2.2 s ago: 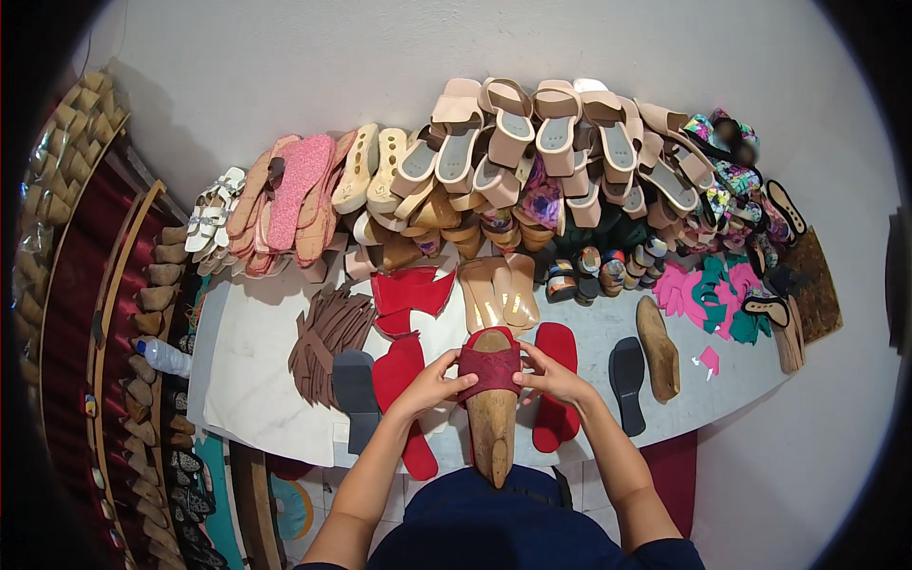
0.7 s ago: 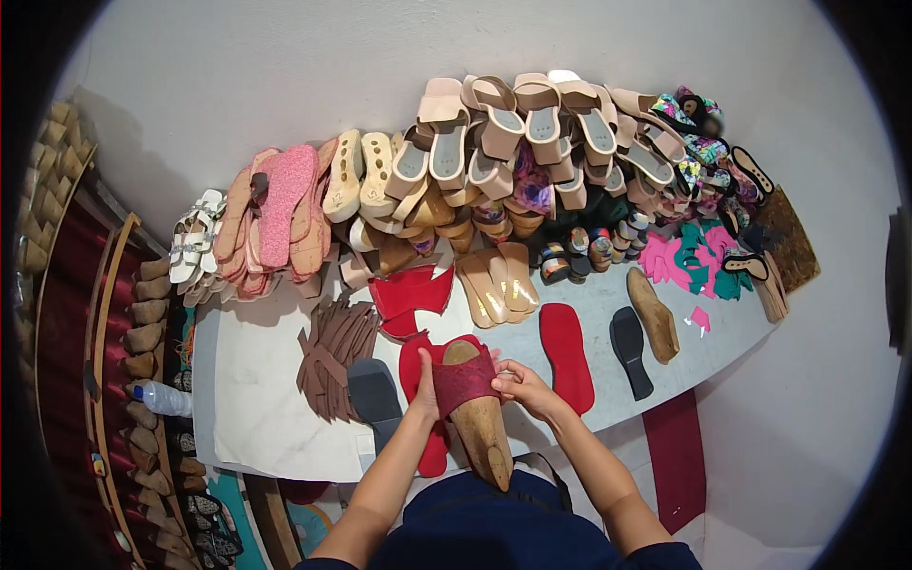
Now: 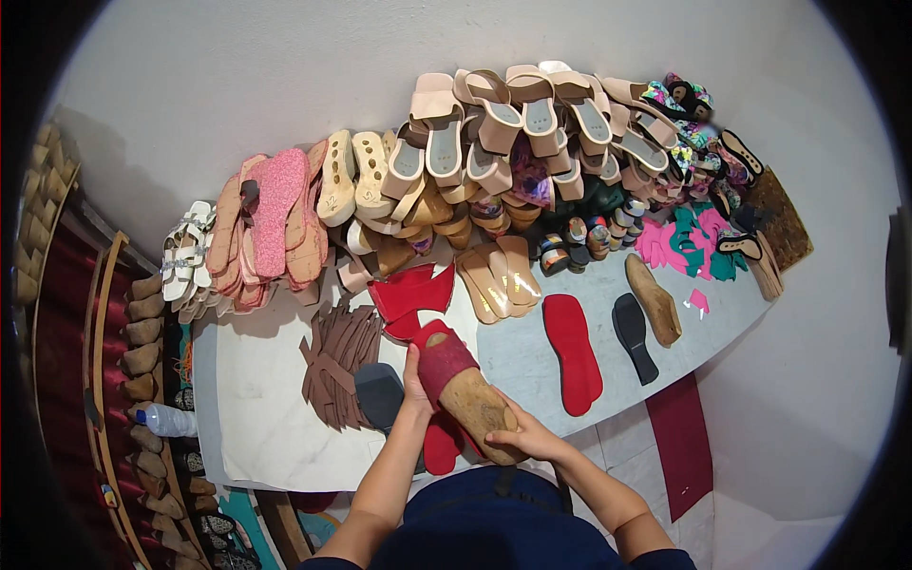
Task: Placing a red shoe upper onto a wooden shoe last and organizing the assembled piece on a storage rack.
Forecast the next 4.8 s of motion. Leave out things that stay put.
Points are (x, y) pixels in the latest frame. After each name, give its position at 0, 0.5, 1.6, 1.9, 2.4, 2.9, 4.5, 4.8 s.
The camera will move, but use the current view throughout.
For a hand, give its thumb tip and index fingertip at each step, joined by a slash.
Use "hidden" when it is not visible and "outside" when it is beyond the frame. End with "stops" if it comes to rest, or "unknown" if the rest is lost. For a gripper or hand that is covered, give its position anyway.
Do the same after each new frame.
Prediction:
red slide sandal with maroon strap: (446, 366) (420, 377) (460, 378) (436, 381) (409, 372) (409, 384) (355, 411) (357, 407)
wooden shoe last: (473, 403) (497, 384) stops
left hand: (407, 342)/(447, 338) (349, 328)/(403, 312) (427, 382)/(432, 374) (419, 385)/(422, 387) (410, 396)/(394, 371) (414, 410)/(432, 406) (357, 437)/(363, 437) (345, 426)/(348, 435)
right hand: (488, 437)/(492, 389) (501, 417)/(517, 379) (472, 371)/(464, 392) (447, 385)/(447, 398) (422, 401)/(430, 380) (428, 437)/(437, 395) (370, 324)/(378, 354) (415, 307)/(372, 317)

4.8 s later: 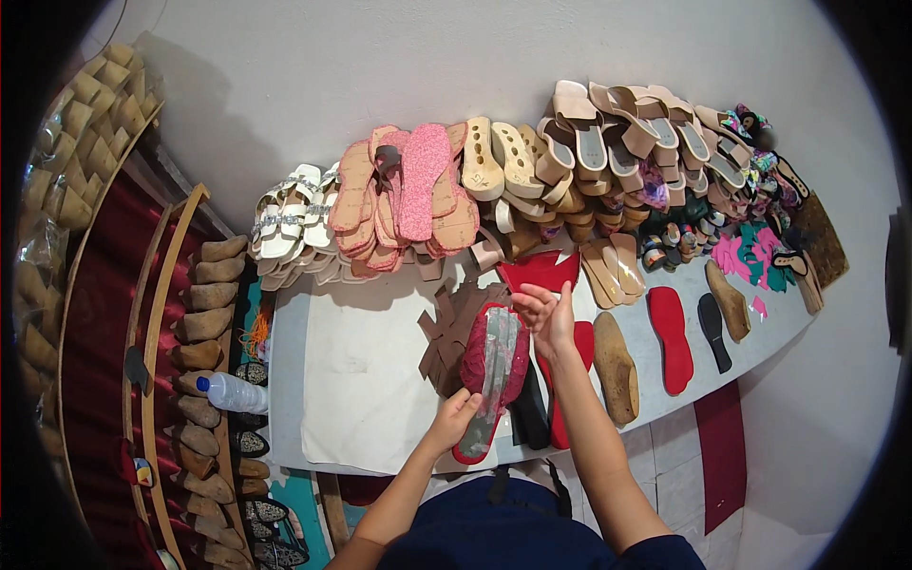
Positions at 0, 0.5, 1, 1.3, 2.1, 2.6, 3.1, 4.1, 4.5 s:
red slide sandal with maroon strap: (492, 378) (495, 398) (493, 391) (465, 375) (467, 375) (479, 364) (476, 366) stops
black outsole: (529, 403) (529, 403) (529, 403) (529, 403) (519, 382) (556, 364) (522, 357) (490, 365) (495, 368)
left hand: (479, 397)/(476, 408) (500, 415)/(485, 415) (484, 407)/(487, 412) (456, 387)/(471, 370) (440, 377)/(472, 372) (451, 367)/(486, 359) unknown
right hand: (565, 280)/(519, 289) (483, 316)/(487, 302) (557, 272)/(525, 286) (536, 340)/(530, 342) (511, 399)/(537, 356) (565, 341)/(559, 332) (524, 323)/(522, 308) (513, 331)/(520, 310) (506, 311)/(516, 286)

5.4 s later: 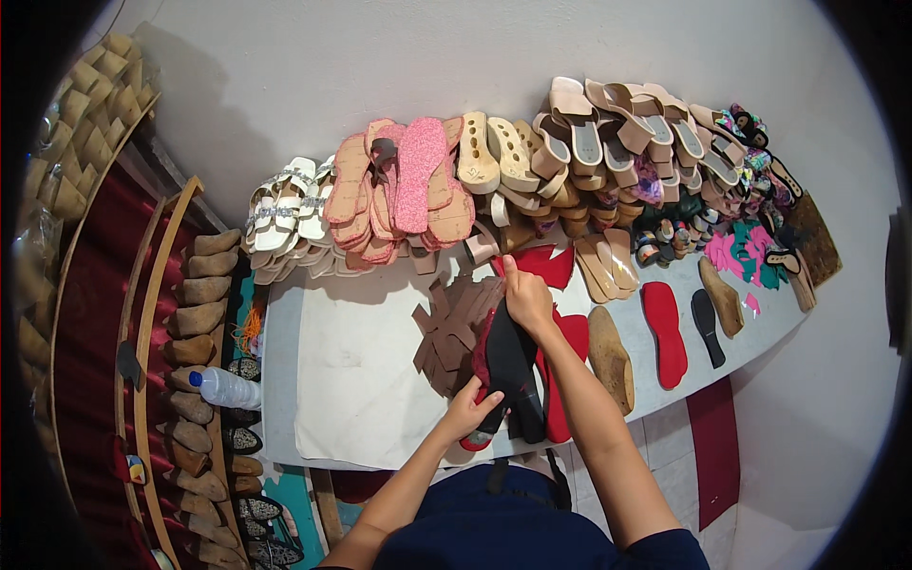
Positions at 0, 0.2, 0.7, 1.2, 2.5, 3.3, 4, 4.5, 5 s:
red slide sandal with maroon strap: (479, 362) (475, 360) (464, 355) (474, 388) (554, 328) (629, 319) (605, 311) (598, 298) (592, 297)
black outsole: (503, 359) (496, 361) (484, 357) (474, 345) (556, 301) (645, 314) (618, 301) (608, 289) (602, 287)
left hand: (502, 394)/(502, 375) (498, 386)/(498, 363) (474, 372)/(487, 362) (448, 365)/(474, 352) (522, 320)/(544, 304) (638, 345)/(625, 323) (630, 329)/(618, 311) (622, 325)/(606, 295) (619, 321)/(600, 294)
right hand: (506, 260)/(507, 293) (488, 287)/(505, 288) (508, 300)/(516, 289) (470, 334)/(487, 311) (601, 299)/(599, 284) (637, 226)/(632, 217) (632, 247)/(632, 247) (636, 264)/(652, 251) (633, 272)/(646, 253)

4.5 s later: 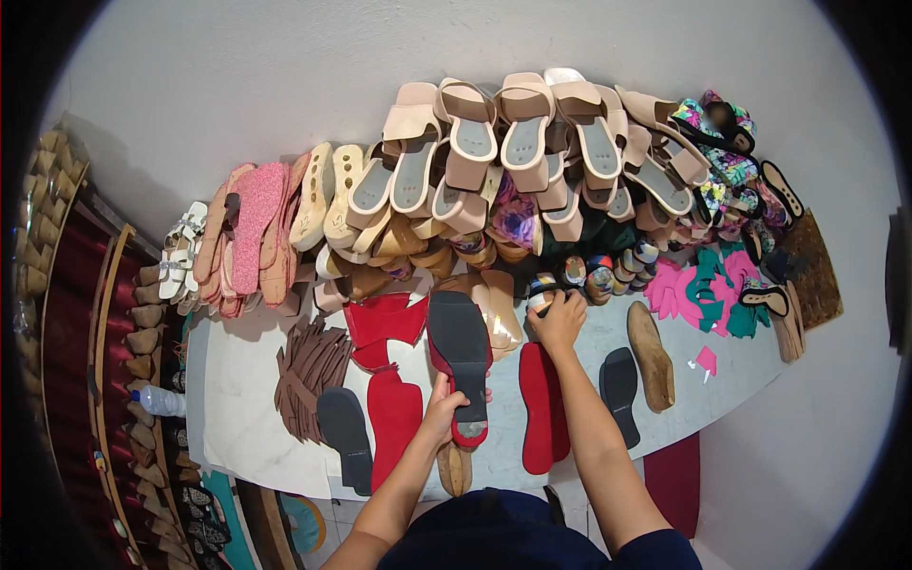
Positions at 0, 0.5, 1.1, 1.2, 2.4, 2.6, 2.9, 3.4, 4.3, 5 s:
red slide sandal with maroon strap: (445, 365) (438, 362) (434, 361) (431, 362) (447, 375) (449, 375) (446, 376) (467, 372) (467, 366) (491, 365)
black outsole: (462, 353) (456, 351) (448, 343) (444, 343) (455, 355) (456, 355) (444, 351) hidden hidden hidden
multicolored block heel: (542, 302) (539, 306) (501, 407) (502, 409) (493, 426) (494, 425) (491, 424) (508, 409) hidden hidden
left hand: (467, 402)/(462, 359) (465, 396)/(457, 356) (470, 388)/(450, 350) (471, 390)/(448, 352) (480, 403)/(460, 376) (480, 401)/(460, 375) (471, 394)/(459, 382) (469, 390)/(452, 375) (460, 389)/(466, 377) (481, 396)/(485, 380)
right hand: (536, 310)/(561, 294) (532, 318)/(553, 295) (517, 423)/(492, 373) (518, 425)/(492, 378) (499, 436)/(496, 398) (501, 424)/(500, 405) (490, 436)/(502, 408) (490, 436)/(511, 394) (485, 435)/(495, 401) (499, 430)/(502, 404)

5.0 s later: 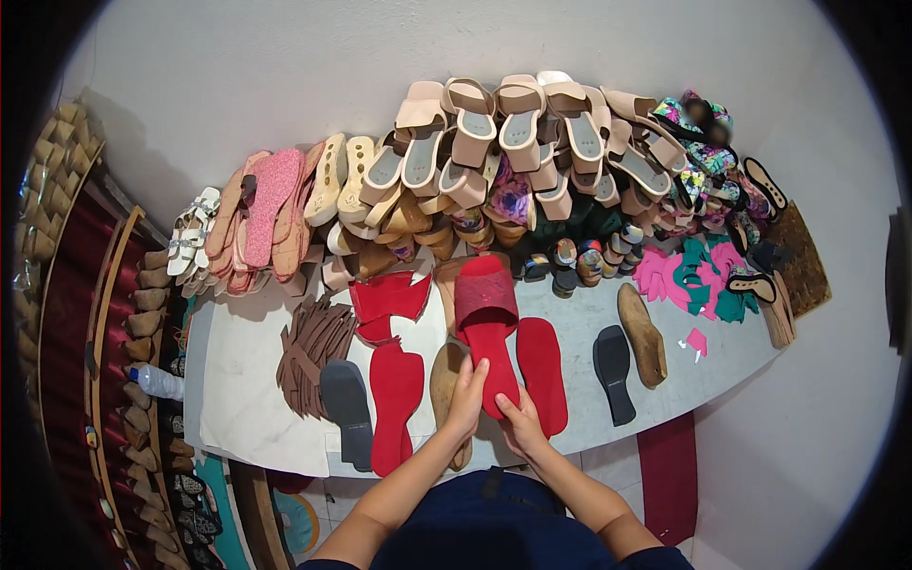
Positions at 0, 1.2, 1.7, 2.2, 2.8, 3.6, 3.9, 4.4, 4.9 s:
red slide sandal with maroon strap: (489, 333) (521, 355) (502, 349) (468, 351) (271, 422) (143, 513) (103, 493) (91, 476) (87, 469)
multicolored block heel: hidden hidden (501, 411) hidden hidden hidden hidden (114, 482) (109, 475)
left hand: (480, 362)/(483, 349) (505, 423)/(500, 390) (485, 399)/(485, 378) (464, 418)/(442, 389) (322, 476)/(296, 460) (180, 533)/(176, 534) (130, 504)/(134, 512) (102, 479)/(115, 491) (97, 472)/(109, 482)
right hand: (498, 395)/(500, 373) (549, 284)/(541, 285) (523, 277)/(525, 285) (489, 273)/(489, 274) (255, 327)/(254, 341) (120, 478)/(121, 464) (106, 482)/(104, 474) (91, 469)/(94, 464) (96, 464)/(96, 453)

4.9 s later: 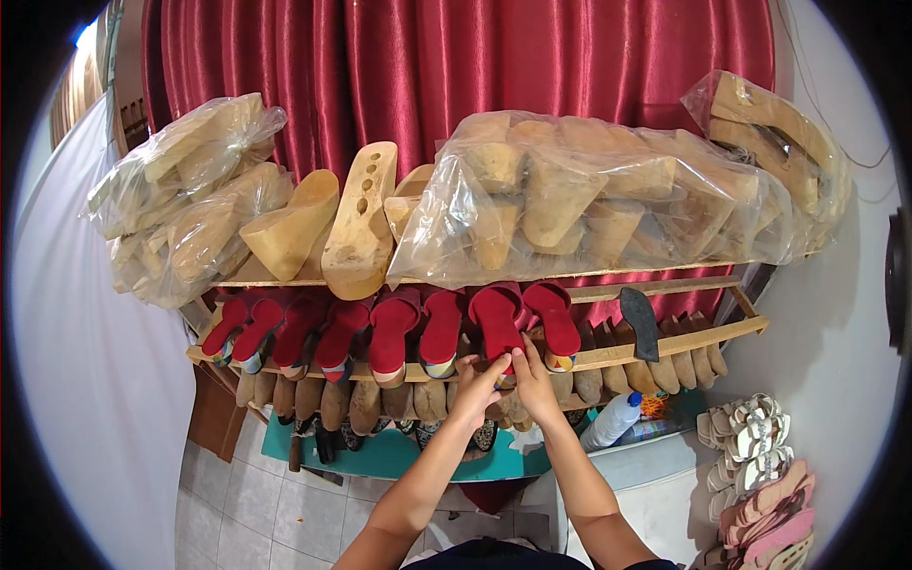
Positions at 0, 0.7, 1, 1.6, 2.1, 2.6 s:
left hand: (506, 357)/(483, 355) (495, 352)/(489, 355) (491, 354)/(486, 354) (497, 357)/(482, 353) (497, 376)/(485, 364) (495, 385)/(483, 365)
right hand: (515, 351)/(521, 334) (515, 343)/(520, 330) (512, 343)/(519, 329) (513, 344)/(522, 330) (518, 374)/(527, 352) (511, 387)/(525, 363)

